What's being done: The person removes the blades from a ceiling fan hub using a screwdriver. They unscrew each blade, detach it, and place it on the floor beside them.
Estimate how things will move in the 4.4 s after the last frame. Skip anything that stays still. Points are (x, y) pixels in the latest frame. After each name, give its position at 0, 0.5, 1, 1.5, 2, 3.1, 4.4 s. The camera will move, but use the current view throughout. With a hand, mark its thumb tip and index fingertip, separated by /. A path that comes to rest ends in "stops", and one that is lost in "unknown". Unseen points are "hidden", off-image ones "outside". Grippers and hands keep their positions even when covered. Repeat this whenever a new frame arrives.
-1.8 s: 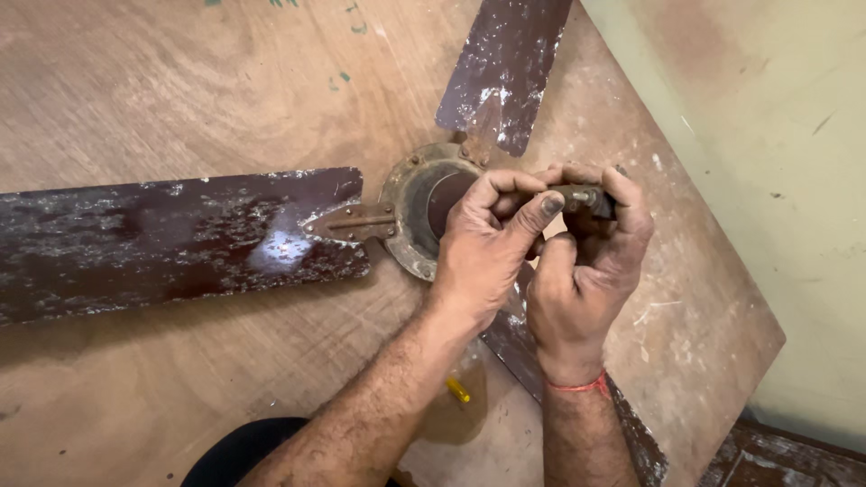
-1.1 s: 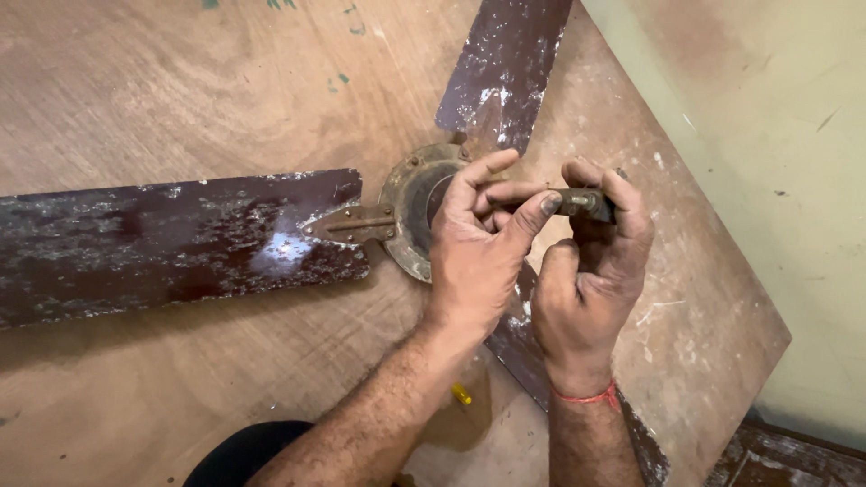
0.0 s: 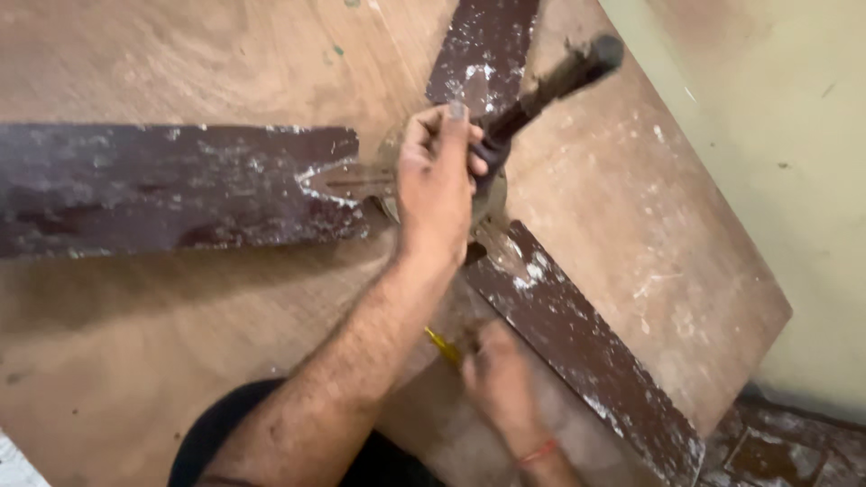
yellow screwdriver: (444, 346) (462, 414) (557, 332) (525, 254) (500, 244) (477, 249) (466, 252)
worn brown fan blade: (585, 349) (585, 349) (535, 336) (543, 347) (557, 352) (552, 356) (567, 365)
ceiling fan hub with downrod: (476, 176) (440, 190) stops
left hand: (457, 112)/(462, 114) (506, 220)/(503, 229) (477, 248)/(479, 257) (480, 249)/(492, 261) (481, 246)/(492, 250) (485, 247)/(485, 258) (486, 245)/(491, 252)
right hand: (465, 347)/(464, 318) (463, 400)/(468, 388) (554, 301)/(549, 276) (523, 259)/(524, 239) (514, 257)/(516, 238) (494, 250)/(517, 252) (502, 248)/(492, 237)

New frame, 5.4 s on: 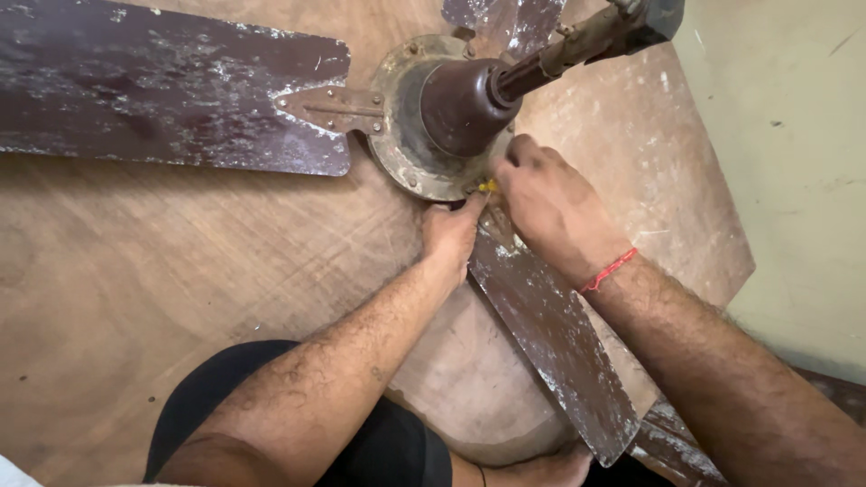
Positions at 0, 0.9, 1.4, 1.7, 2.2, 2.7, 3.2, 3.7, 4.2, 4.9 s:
yellow screwdriver: (489, 187) (503, 180) (504, 175) (506, 175) (499, 175) (500, 168) (504, 173) (508, 175) (502, 178) (461, 352)
worn brown fan blade: (551, 331) (541, 321) (542, 319) (542, 320) (541, 318) (540, 314) (542, 319) (542, 316) stops
right hand: (515, 193)/(508, 179) (533, 185)/(519, 177) (530, 182)/(518, 173) (529, 183)/(522, 174) (519, 170)/(500, 162) (521, 167)/(503, 154) (519, 170)/(537, 157) (511, 169)/(541, 179) (513, 180)/(532, 180) (459, 361)/(467, 344)

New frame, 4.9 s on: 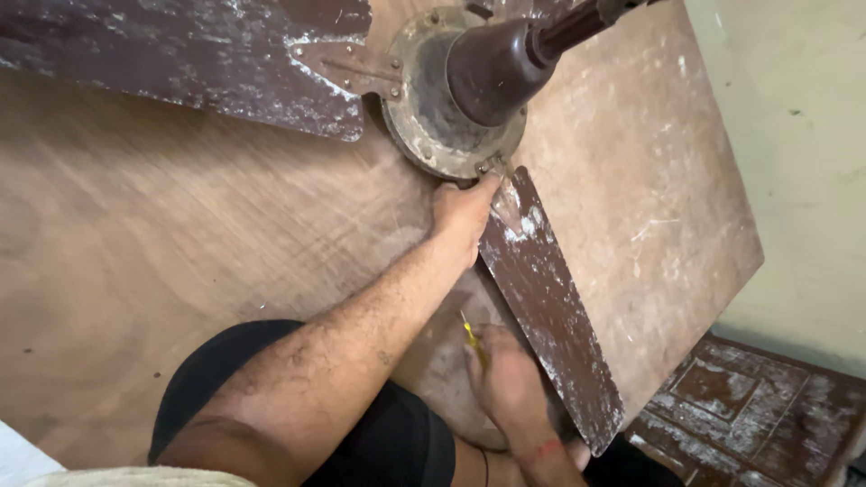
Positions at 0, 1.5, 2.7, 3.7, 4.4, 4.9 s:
worn brown fan blade: (548, 303) (563, 303) (565, 303) (561, 306) (562, 308) (565, 269)
small metal screw: hidden (512, 143) (517, 144) hidden hidden (518, 258)
left hand: (497, 173)/(493, 181) (509, 173)/(511, 197) (510, 172)/(513, 195) (507, 176)/(507, 197) (508, 176)/(505, 200) (508, 172)/(503, 192)
right hand: (469, 345)/(477, 329) (519, 153)/(512, 141) (510, 151)/(522, 151) (512, 153)/(508, 150) (521, 150)/(516, 135) (529, 258)/(522, 248)

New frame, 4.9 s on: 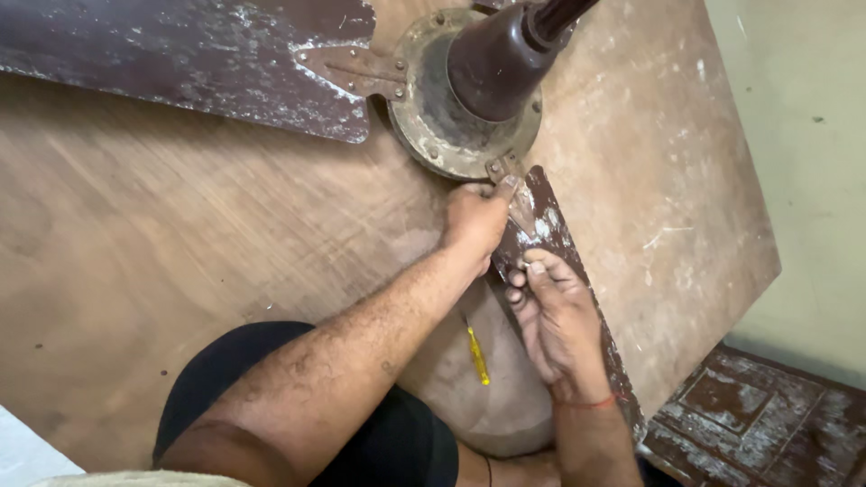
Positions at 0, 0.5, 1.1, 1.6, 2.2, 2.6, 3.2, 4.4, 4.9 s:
worn brown fan blade: (568, 277) (586, 309) (575, 333) (575, 333) (575, 333) (575, 333) (575, 333) (575, 333) (614, 323)
small metal screw: (524, 265) (516, 263) (561, 269) (579, 267) (585, 242) (586, 241) (579, 243) (631, 287) (618, 282)
left hand: (514, 179)/(509, 199) (516, 183)/(507, 200) (541, 226)/(539, 224) (560, 255)/(559, 259) (547, 229)/(549, 231) (551, 229)/(554, 237) (554, 224)/(548, 236) (466, 203)/(471, 215) (489, 189)/(470, 194)
right hand: (534, 266)/(527, 256) (520, 263)/(514, 253) (555, 269)/(551, 257) (573, 265)/(566, 255) (574, 237)/(594, 227) (579, 241)/(593, 230) (560, 247)/(580, 222) (627, 285)/(631, 278) (633, 287)/(632, 279)

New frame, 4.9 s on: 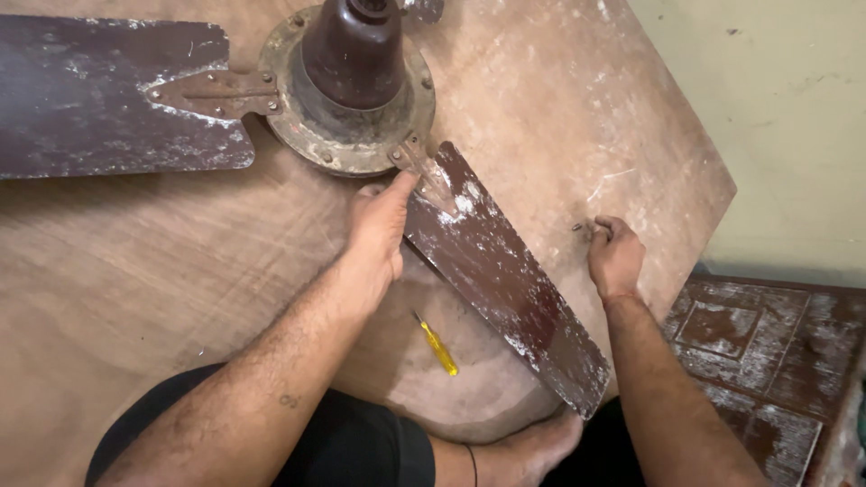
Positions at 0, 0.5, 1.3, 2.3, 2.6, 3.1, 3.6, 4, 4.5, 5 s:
worn brown fan blade: (502, 277) (476, 298) (457, 294) (460, 294) (461, 294) (462, 294) (468, 293) stops
left hand: (413, 170)/(404, 180) (416, 171)/(428, 187) (414, 183)/(426, 185) (411, 183)/(423, 188) (412, 181)/(422, 188) (408, 180)/(420, 184) (411, 182)/(422, 189) (417, 179)/(424, 183) stops
right hand: (602, 227)/(601, 219) (452, 174)/(452, 165) (391, 162)/(403, 157) (389, 161)/(394, 155) (389, 161)/(395, 155) (392, 164)/(386, 150) (388, 159)/(393, 146) (399, 159)/(388, 152) (390, 153)/(402, 147) (397, 160)/(386, 151)

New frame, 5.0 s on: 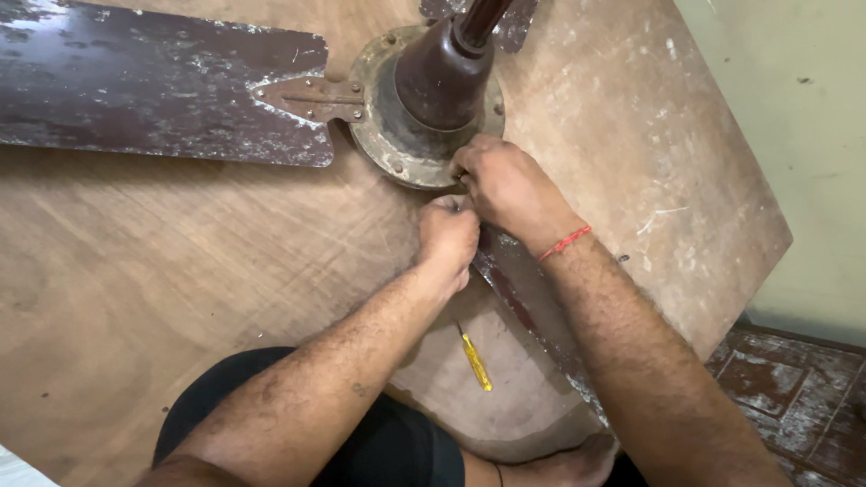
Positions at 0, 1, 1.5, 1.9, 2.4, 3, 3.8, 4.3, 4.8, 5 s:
yellow screwdriver: (475, 360) (475, 360) (475, 360) (475, 360) (475, 360) (475, 360) (475, 360) (475, 360) (454, 371) (456, 368)
worn brown fan blade: (534, 311) (554, 300) (550, 330) (549, 329) (553, 294) (661, 228) (667, 252) stops
small metal screw: (460, 173) (572, 267) (610, 299) (610, 294) (609, 287) (608, 278) stops
left hand: (472, 203)/(483, 201) (481, 191)/(483, 206) (491, 200)/(487, 217) (492, 202)/(488, 220) (496, 207)/(505, 215) (501, 239)/(483, 245) (514, 237)/(493, 244) (491, 210)/(495, 234) (455, 164)/(459, 169) (455, 158)/(458, 157)
right hand: (468, 179)/(458, 170) (568, 197)/(560, 189) (611, 296)/(615, 294) (609, 305)/(621, 286) (555, 385)/(608, 311) (642, 248)/(684, 221) (599, 265)/(602, 257) (455, 366)/(487, 348) (448, 374)/(469, 374) (450, 367)/(472, 365)

